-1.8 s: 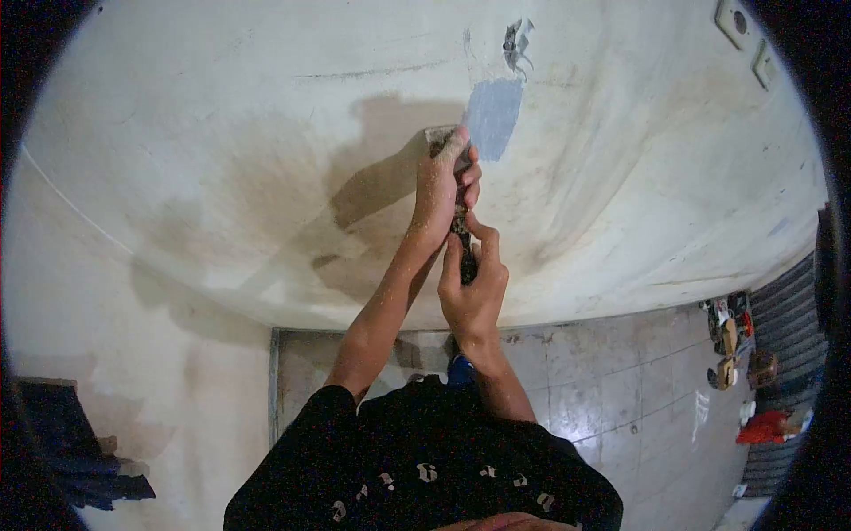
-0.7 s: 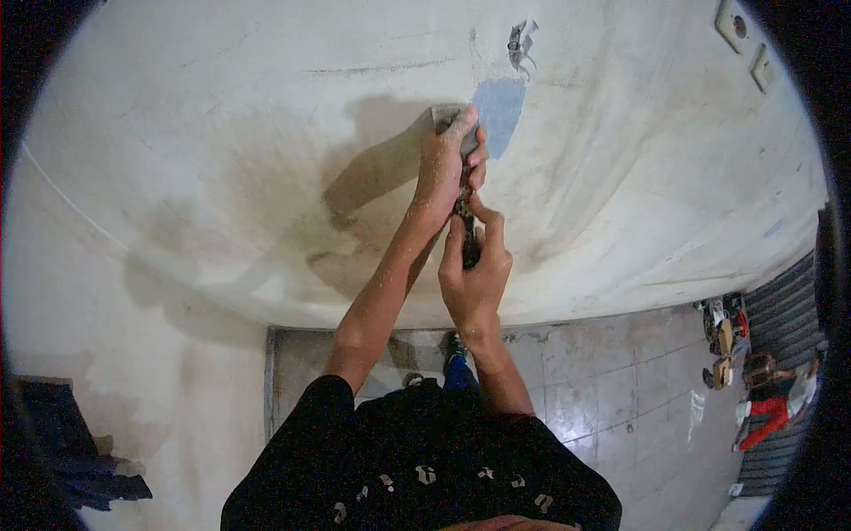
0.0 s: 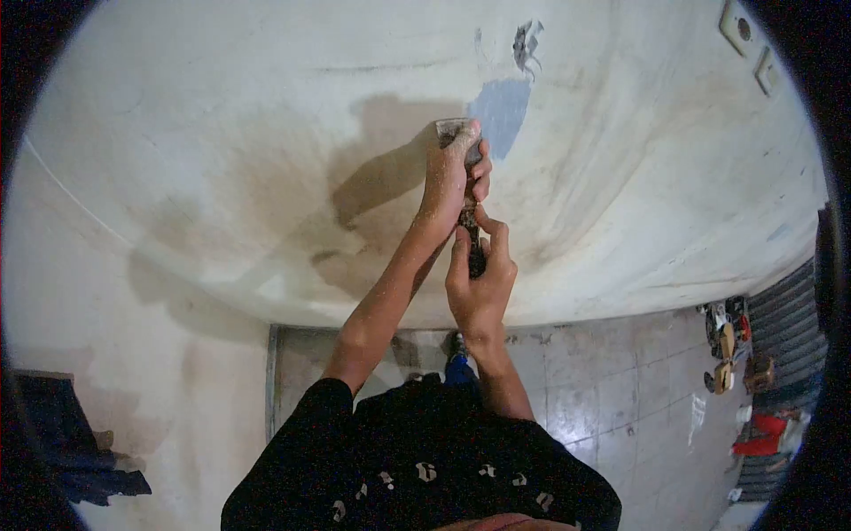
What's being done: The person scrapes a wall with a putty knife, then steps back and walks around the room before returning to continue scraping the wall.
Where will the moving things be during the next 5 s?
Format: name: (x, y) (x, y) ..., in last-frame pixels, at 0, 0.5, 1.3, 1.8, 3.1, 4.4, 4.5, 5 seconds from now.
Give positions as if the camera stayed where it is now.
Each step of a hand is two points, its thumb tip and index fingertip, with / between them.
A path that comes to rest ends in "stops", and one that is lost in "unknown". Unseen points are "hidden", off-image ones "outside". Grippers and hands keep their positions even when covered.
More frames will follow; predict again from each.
metal putty knife with black handle: (468, 191) (471, 188) (477, 190) (485, 185) (474, 298) (465, 226) stops
left hand: (478, 114)/(484, 145) (480, 113)/(485, 142) (487, 116)/(493, 146) (492, 102)/(499, 131) (454, 265)/(468, 265) (465, 168)/(473, 192) (466, 163)/(473, 189) (471, 159)/(478, 186)
right hand: (465, 222)/(478, 204) (467, 217)/(480, 198) (476, 221)/(488, 205) (482, 224)/(493, 209) (491, 322)/(480, 316) (472, 267)/(474, 241) stops

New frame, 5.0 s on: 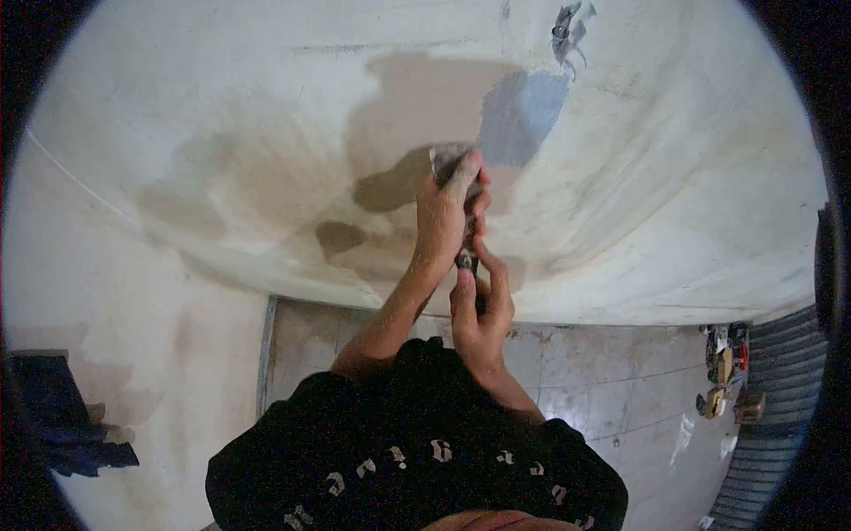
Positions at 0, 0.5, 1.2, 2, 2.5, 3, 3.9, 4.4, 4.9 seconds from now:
metal putty knife with black handle: (464, 224) (463, 215) (459, 222) (463, 214) (466, 199) (469, 188) (475, 197) (489, 174) (486, 176)
left hand: (477, 154)/(482, 186) (477, 147)/(480, 180) (479, 144)/(481, 178) (482, 132)/(484, 167) (485, 118)/(487, 155) (486, 100)/(490, 140) (490, 108)/(496, 142) (507, 85)/(510, 124) (502, 86)/(506, 121)
right hand: (465, 275)/(477, 244) (459, 270)/(471, 240) (457, 265)/(472, 236) (460, 256)/(475, 226) (460, 251)/(474, 219) (466, 250)/(480, 217) (471, 244)/(485, 211) (486, 231)/(499, 195) (480, 240)/(494, 206)

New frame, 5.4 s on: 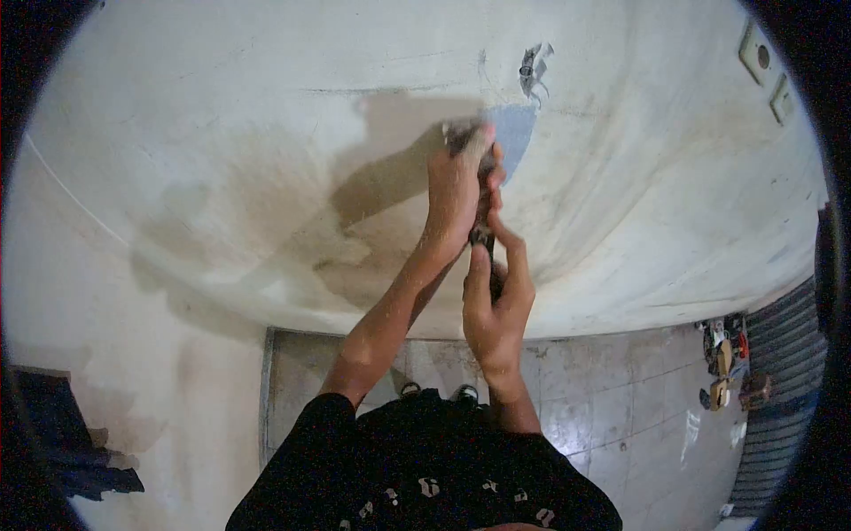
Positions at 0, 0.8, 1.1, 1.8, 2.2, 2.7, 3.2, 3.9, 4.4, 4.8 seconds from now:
metal putty knife with black handle: (480, 204) (501, 203) (515, 193) (519, 208) (500, 213) (493, 213) (493, 220) (497, 204) (496, 212) (496, 200)
left hand: (493, 127)/(497, 155) (522, 124)/(523, 156) (530, 112)/(533, 143) (538, 136)/(538, 163) (522, 137)/(520, 168) (520, 136)/(519, 170) (518, 144)/(516, 177) (470, 127)/(512, 139) (480, 126)/(519, 158) (481, 117)/(520, 154)
right hand: (479, 254)/(489, 223) (498, 247)/(508, 218) (514, 239)/(522, 210) (513, 248)/(522, 220) (496, 252)/(505, 223) (489, 254)/(503, 224) (487, 261)/(501, 230) (490, 250)/(508, 219) (485, 253)/(502, 225) (479, 250)/(496, 222)

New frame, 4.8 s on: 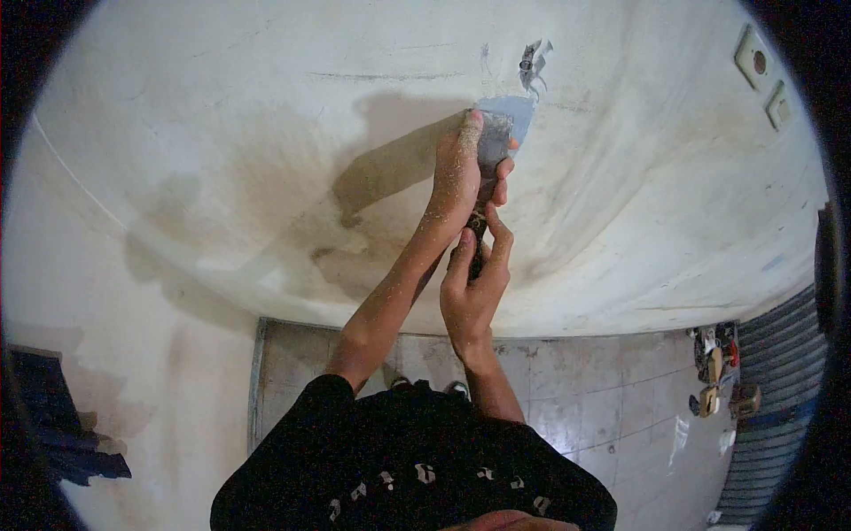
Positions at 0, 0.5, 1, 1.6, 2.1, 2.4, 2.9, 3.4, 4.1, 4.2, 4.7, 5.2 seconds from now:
metal putty knife with black handle: (484, 191) (485, 187) (488, 182) (497, 184) (508, 167) (500, 213) (509, 209) (514, 202) (521, 187) (509, 212) (521, 188) (520, 194)
left hand: (473, 112)/(509, 148) (472, 110)/(508, 147) (477, 104)/(512, 143) (481, 103)/(519, 137) (487, 89)/(526, 130) (485, 139)/(516, 169) (524, 142)/(525, 167) (529, 132)/(529, 158) (534, 118)/(538, 142) (526, 142)/(527, 162) (539, 114)/(538, 139) (531, 130)/(532, 155)
right hand: (466, 238)/(484, 212) (468, 235)/(486, 210) (472, 230)/(489, 204) (486, 229)/(499, 203) (497, 220)/(505, 196) (494, 250)/(503, 227) (506, 243)/(511, 223) (512, 238)/(515, 217) (521, 226)/(523, 206) (511, 237)/(516, 216) (523, 232)/(524, 211) (521, 236)/(522, 214)

